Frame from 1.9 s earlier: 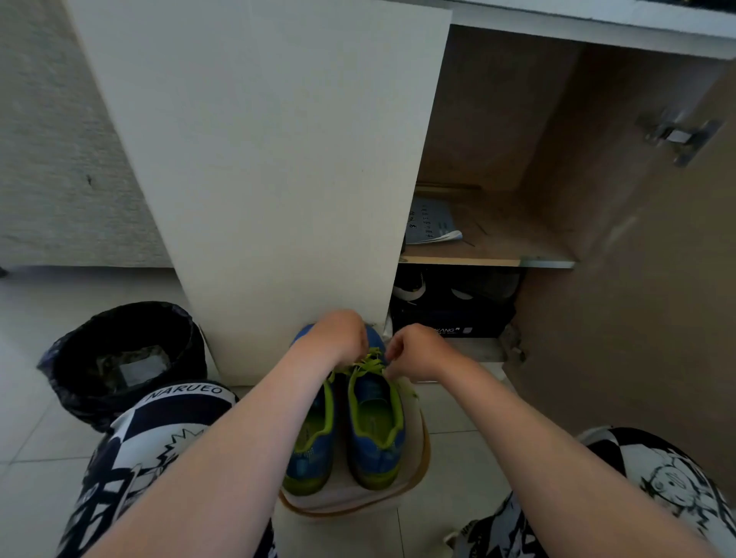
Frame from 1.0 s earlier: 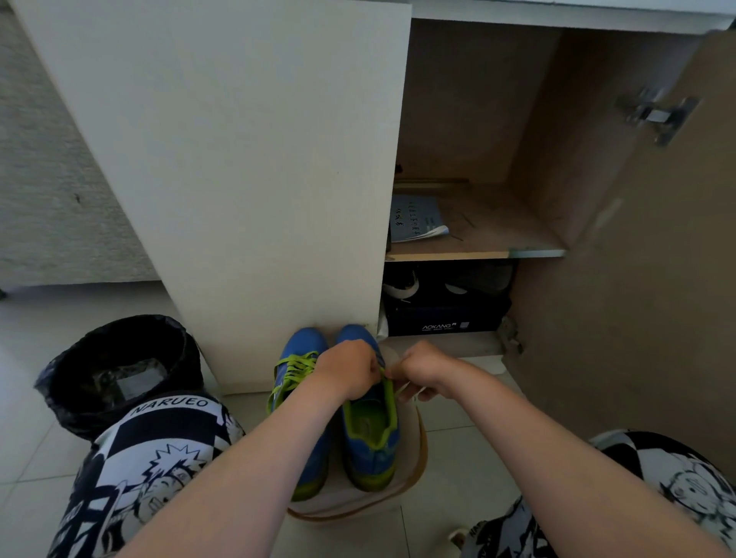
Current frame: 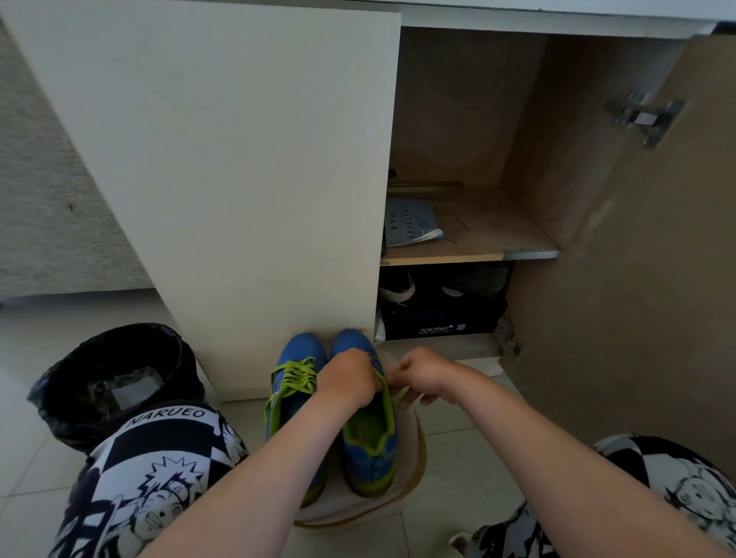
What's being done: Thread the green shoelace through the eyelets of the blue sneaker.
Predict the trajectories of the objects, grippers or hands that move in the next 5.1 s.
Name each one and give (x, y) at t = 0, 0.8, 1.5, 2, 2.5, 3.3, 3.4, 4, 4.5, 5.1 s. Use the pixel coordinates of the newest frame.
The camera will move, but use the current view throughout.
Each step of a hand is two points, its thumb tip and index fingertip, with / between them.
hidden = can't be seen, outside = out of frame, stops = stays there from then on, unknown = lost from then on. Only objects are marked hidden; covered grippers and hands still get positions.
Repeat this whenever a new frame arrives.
green shoelace: (382, 377) (368, 369) (367, 370) (371, 367) (363, 362) (361, 357) (361, 357) (360, 361) (360, 363) (353, 370)
left hand: (371, 383)/(365, 389) (356, 403)/(357, 350) (359, 390)/(361, 350) (361, 337)/(374, 313) (365, 319)/(385, 288) (320, 327)/(320, 332) (309, 323)/(306, 331) (333, 321)/(342, 318) (343, 337)/(353, 332) (349, 389)/(330, 391)
right hand: (388, 378)/(390, 390) (393, 342)/(402, 357) (399, 385)/(385, 374) (398, 331)/(382, 327) (367, 336)/(367, 325) (386, 322)/(374, 320) (396, 324)/(381, 322) (370, 331)/(351, 339) (350, 334)/(356, 347) (364, 380)/(368, 391)

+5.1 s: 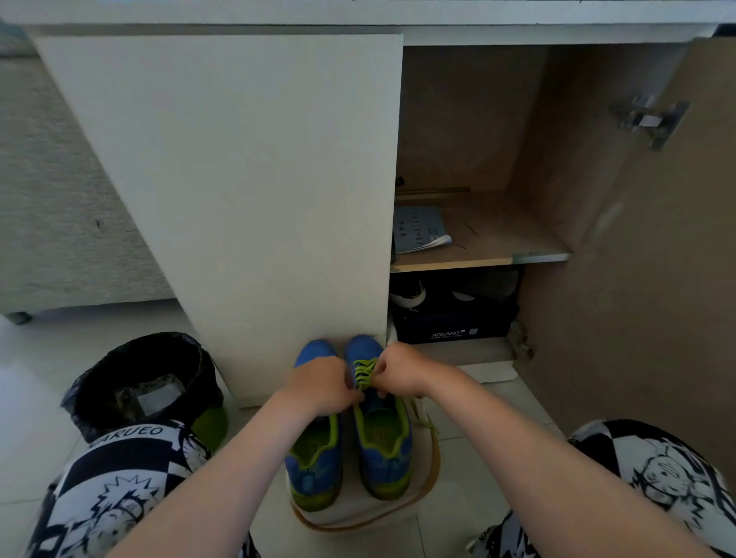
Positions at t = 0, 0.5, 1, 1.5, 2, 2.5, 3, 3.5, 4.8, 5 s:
left hand: (362, 393)/(344, 396) (335, 400)/(346, 402) (342, 385)/(349, 406) (348, 385)/(350, 395) (327, 352)/(333, 356) (350, 366)/(344, 379) (328, 311)/(338, 322) (341, 357)/(347, 367) (339, 393)/(334, 402) (344, 370)/(336, 378)
right hand: (377, 385)/(380, 395) (375, 388)/(386, 392) (366, 391)/(377, 398) (368, 390)/(370, 392) (348, 367)/(343, 365) (341, 323)/(340, 326) (339, 363)/(345, 369) (350, 336)/(344, 341) (379, 384)/(380, 376) (383, 374)/(380, 375)

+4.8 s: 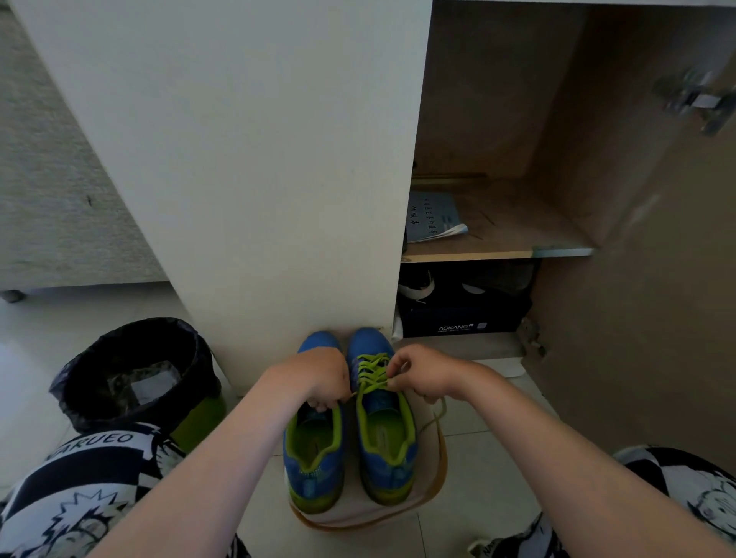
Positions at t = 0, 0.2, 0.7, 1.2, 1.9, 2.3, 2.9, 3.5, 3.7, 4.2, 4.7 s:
left hand: (343, 391)/(338, 401) (349, 367)/(339, 375) (352, 369)/(353, 375) (351, 370)/(359, 373) (350, 359)/(350, 367) (354, 358)/(355, 364) (350, 363)/(350, 358) (350, 355)/(360, 355) (358, 353)/(362, 354) (348, 360)/(346, 357) (348, 347)/(357, 346)
right hand: (386, 383)/(387, 374) (390, 372)/(387, 373) (391, 368)/(399, 377) (392, 369)/(387, 370) (398, 359)/(391, 365) (383, 365)/(372, 364) (398, 360)/(397, 360) (394, 351)/(389, 349) (387, 355)/(383, 353) (396, 355)/(393, 359) (395, 340)/(387, 340)

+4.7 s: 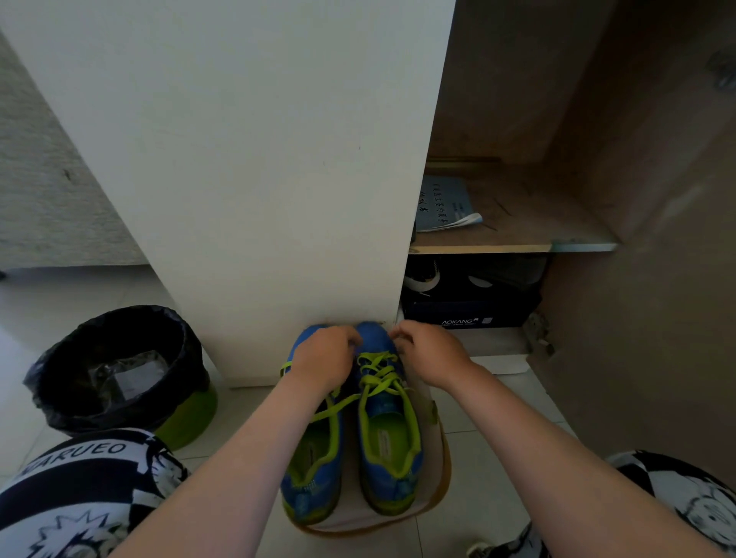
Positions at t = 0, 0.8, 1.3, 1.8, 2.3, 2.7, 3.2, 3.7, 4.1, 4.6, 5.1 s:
blue and green sneaker: (385, 416) (385, 416) (385, 416) (385, 416) (386, 418) (386, 419) (387, 418) (389, 423) (384, 428) (389, 433) (389, 433)
green shoelace: (378, 375) (379, 373) (378, 375) (380, 373) (381, 375) (384, 377) (384, 377) (384, 377) (384, 377) (391, 389) (395, 395)
left hand: (349, 344)/(358, 343) (349, 345)/(349, 347) (350, 347)/(353, 350) (365, 363)/(363, 345) (377, 376)/(368, 349) (357, 396)/(357, 355) (352, 393)/(358, 365) (383, 417)/(378, 391) (369, 389)/(366, 382) (371, 403)/(380, 365) (353, 365)/(378, 346)
right hand: (399, 338)/(390, 337) (399, 345)/(392, 352) (407, 349)/(408, 355) (389, 356)/(392, 345) (386, 365)/(389, 340) (408, 396)/(419, 330) (410, 393)/(410, 332) (395, 423)/(394, 392) (390, 399)/(395, 377) (397, 413)/(414, 377) (452, 377)/(414, 363)

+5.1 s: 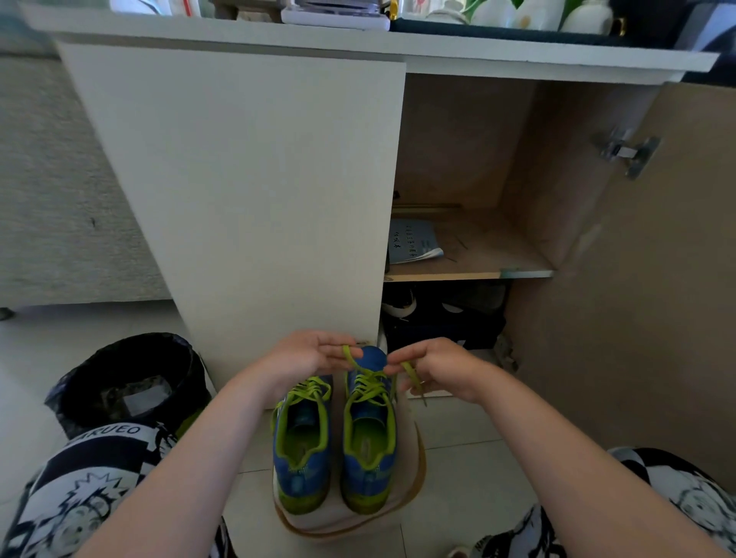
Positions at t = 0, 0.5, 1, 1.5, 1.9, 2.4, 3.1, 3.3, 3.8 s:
left hand: (338, 367)/(358, 350) (354, 332)/(360, 321) (373, 331)/(376, 343) (372, 359)/(383, 353) (371, 349)/(378, 354) (317, 331)/(341, 332) (352, 388)/(345, 394) (342, 382)/(331, 393) (378, 381)/(369, 398)
right hand: (418, 376)/(388, 365) (383, 349)/(374, 349) (375, 340)/(370, 336) (382, 335)/(378, 341) (382, 356)/(379, 364) (400, 354)/(413, 369) (374, 382)/(382, 375) (384, 392)/(392, 393) (371, 366)/(375, 375)

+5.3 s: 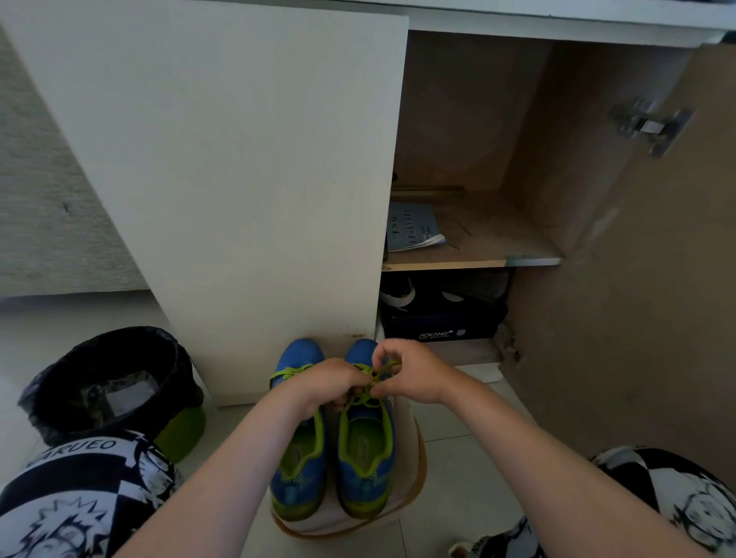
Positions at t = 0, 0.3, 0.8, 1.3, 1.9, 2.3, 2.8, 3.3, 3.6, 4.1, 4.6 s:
blue and green sneaker: (365, 429) (365, 429) (365, 429) (368, 429) (379, 433) (365, 441) stops
blue and green sneaker: (302, 436) (302, 436) (302, 436) (302, 436) (302, 436) (282, 437) (309, 432) (318, 427) stops
green shoelace: (289, 374) (289, 374) (289, 374) (289, 374) (289, 374) (289, 374) (259, 401) (264, 402) (279, 399) (279, 388) (288, 385)
left hand: (371, 383)/(356, 386) (372, 361)/(355, 377) (352, 365)/(339, 385) (348, 398)/(345, 400) (307, 358)/(319, 337) (284, 425)/(277, 404) (306, 424)/(297, 410) (277, 394)/(276, 402) (262, 400)/(265, 403) (302, 391)/(301, 391) (292, 387)/(292, 400)
right hand: (371, 395)/(374, 373) (367, 386)/(374, 383) (380, 407)/(391, 406) (383, 418)/(377, 400) (362, 379)/(355, 341) (301, 426)/(311, 382) (326, 378)/(333, 391) (344, 326)/(323, 318) (389, 368)/(396, 355) (323, 400)/(322, 395) (334, 381)/(343, 395)

